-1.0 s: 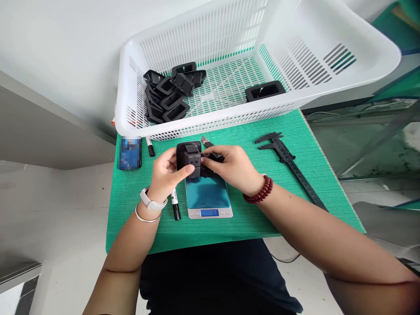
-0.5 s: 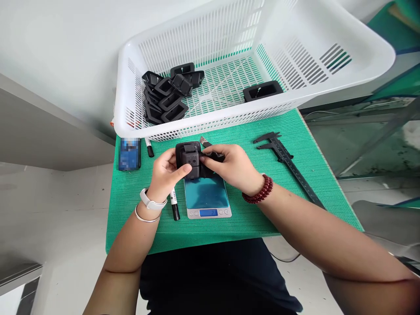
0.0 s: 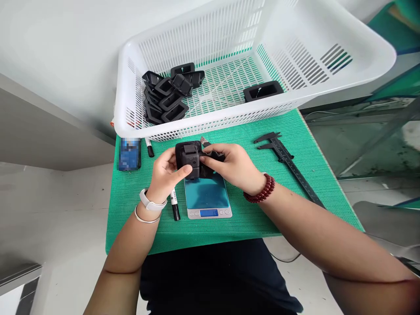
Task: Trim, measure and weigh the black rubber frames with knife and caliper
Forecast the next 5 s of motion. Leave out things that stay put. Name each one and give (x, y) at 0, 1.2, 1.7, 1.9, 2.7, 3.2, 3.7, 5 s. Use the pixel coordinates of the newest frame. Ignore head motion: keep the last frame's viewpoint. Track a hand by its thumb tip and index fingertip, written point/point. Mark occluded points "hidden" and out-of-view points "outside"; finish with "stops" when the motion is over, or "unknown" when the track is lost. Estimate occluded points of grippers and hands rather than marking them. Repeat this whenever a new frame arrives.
black rubber frame: (188, 158) (180, 151) (189, 162) (175, 151) (152, 155) (150, 155) (166, 153) (177, 154)
black cloth: (211, 162) (216, 152) (208, 154) (207, 155) (215, 153) stops
white marker with black end: (174, 203) (174, 203) (174, 203) (174, 203) (159, 202) (151, 237) (188, 196) (214, 176)
left hand: (191, 167)/(187, 151) (176, 153)/(177, 143) (195, 164)/(186, 157) (170, 148)/(172, 148) (143, 143)/(151, 149) (142, 144)/(152, 148) (165, 151)/(165, 145) (179, 157)/(172, 150)
right hand: (200, 157)/(199, 160) (213, 138)/(213, 144) (207, 148)/(194, 153) (207, 144)/(199, 150) (174, 199)/(174, 199) (163, 224)/(170, 228) (215, 179)/(207, 163) (218, 175)/(216, 176)

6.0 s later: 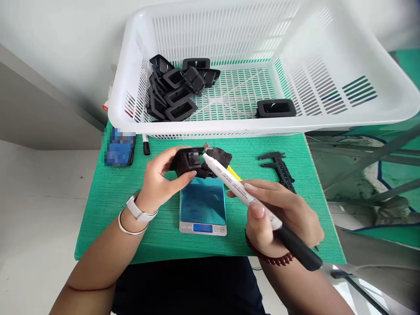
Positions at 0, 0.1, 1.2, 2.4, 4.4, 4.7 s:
black rubber frame: (190, 162) (190, 163) (184, 162) (181, 163) (190, 170) (190, 169)
white marker with black end: (256, 207) (253, 206) hidden (247, 238) (262, 211) (260, 208)
left hand: (196, 174)/(190, 151) (197, 175)/(193, 152) (191, 168)/(178, 156) (181, 155)/(174, 154) (202, 183)/(185, 162) (203, 183)/(186, 163)

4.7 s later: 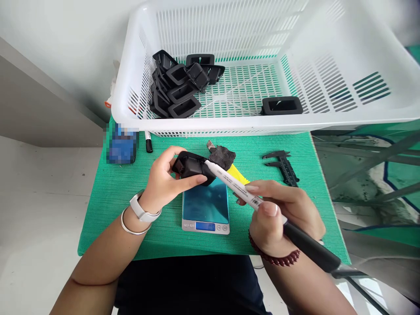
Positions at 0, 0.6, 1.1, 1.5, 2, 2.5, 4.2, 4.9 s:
black rubber frame: (194, 167) (194, 157) (195, 158) (222, 187) (371, 126) (286, 72) (281, 88) (281, 88)
black rubber frame: hidden hidden hidden hidden hidden hidden (189, 104) (212, 198)
white marker with black end: (266, 206) (263, 197) (274, 206) (288, 203) stops
left hand: (207, 181)/(190, 160) (191, 165)/(183, 144) (188, 164)/(183, 148) (219, 205)/(212, 186) (323, 140)/(416, 85) (283, 89)/(277, 94) (187, 122)/(180, 117) (193, 206)/(199, 204)

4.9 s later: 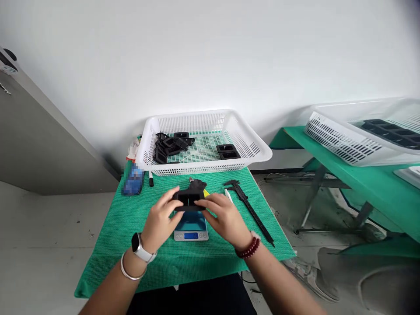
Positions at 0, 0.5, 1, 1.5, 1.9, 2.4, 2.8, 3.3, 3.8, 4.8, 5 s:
black rubber frame: (189, 200) (192, 212) (192, 212) (192, 212) (189, 210) (168, 205) (179, 210) (177, 209) (176, 210) (178, 210) (190, 214)
left hand: (180, 207)/(183, 205) (183, 223)/(176, 201) (150, 202)/(161, 199) (178, 221)/(172, 199) (182, 218)/(176, 197) (163, 209)/(159, 201) (174, 216)/(168, 205) (172, 215)/(167, 204) (171, 215)/(166, 205) (174, 216)/(168, 205) (183, 222)/(182, 210)
right hand: (203, 206)/(196, 201) (204, 221)/(203, 208) (221, 205)/(216, 209) (221, 204)/(218, 210) (220, 205)/(217, 210) (220, 205)/(217, 210) (219, 207)/(217, 211) (211, 235)/(213, 230) (211, 235)/(215, 231) (213, 234)/(213, 225) (213, 234)/(212, 225)

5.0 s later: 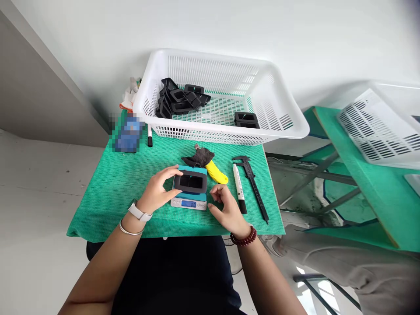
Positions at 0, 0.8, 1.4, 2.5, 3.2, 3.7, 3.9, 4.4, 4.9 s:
black rubber frame: (190, 181) (191, 181) (191, 181) (182, 144) (173, 148) (177, 152) stops
yellow utility knife: (213, 170) (213, 170) (213, 170) (231, 172) (211, 165) (213, 160) (210, 166) (215, 158) (209, 168)
left hand: (181, 188)/(182, 176) (185, 192)/(179, 162) (186, 191)/(184, 169) (180, 135)/(183, 145) (168, 135)/(169, 147) (175, 138)/(173, 152) (176, 138)/(174, 151) (175, 137)/(173, 150) (172, 137)/(170, 150)
right hand: (211, 203)/(212, 195) (212, 204)/(212, 195) (211, 204)/(209, 195) (228, 176)/(227, 165) (212, 170)/(209, 162) (214, 166)/(212, 158) (211, 172)/(208, 164) (216, 166)/(214, 158) (210, 174)/(207, 165)

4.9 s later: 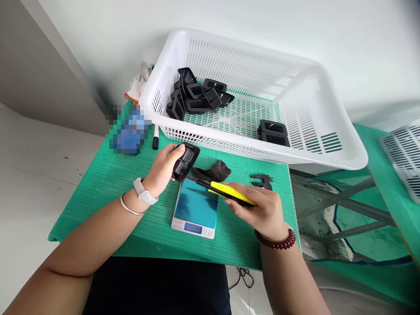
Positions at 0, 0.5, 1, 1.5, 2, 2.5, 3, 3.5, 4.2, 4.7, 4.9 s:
black rubber frame: (186, 162) (186, 162) (188, 163) (187, 163) (187, 162) (186, 162) (185, 160) (183, 157) (180, 152) stops
yellow utility knife: (225, 190) (226, 185) (229, 182) (226, 192) (226, 188) (227, 185) (223, 192) (224, 190) stops
left hand: (184, 143)/(178, 159) (185, 145)/(179, 159) (187, 145)/(181, 159) (186, 144)/(180, 159) (186, 145)/(180, 159) (187, 144)/(180, 158) (185, 142)/(179, 156) (184, 141)/(177, 153) (188, 147)/(176, 147) stops
right hand: (226, 197)/(223, 185) (227, 192)/(224, 181) (230, 189)/(229, 178) (227, 197)/(224, 186) (228, 195)/(225, 184) (228, 194)/(226, 183) (225, 198)/(222, 186) (225, 196)/(221, 184) stops

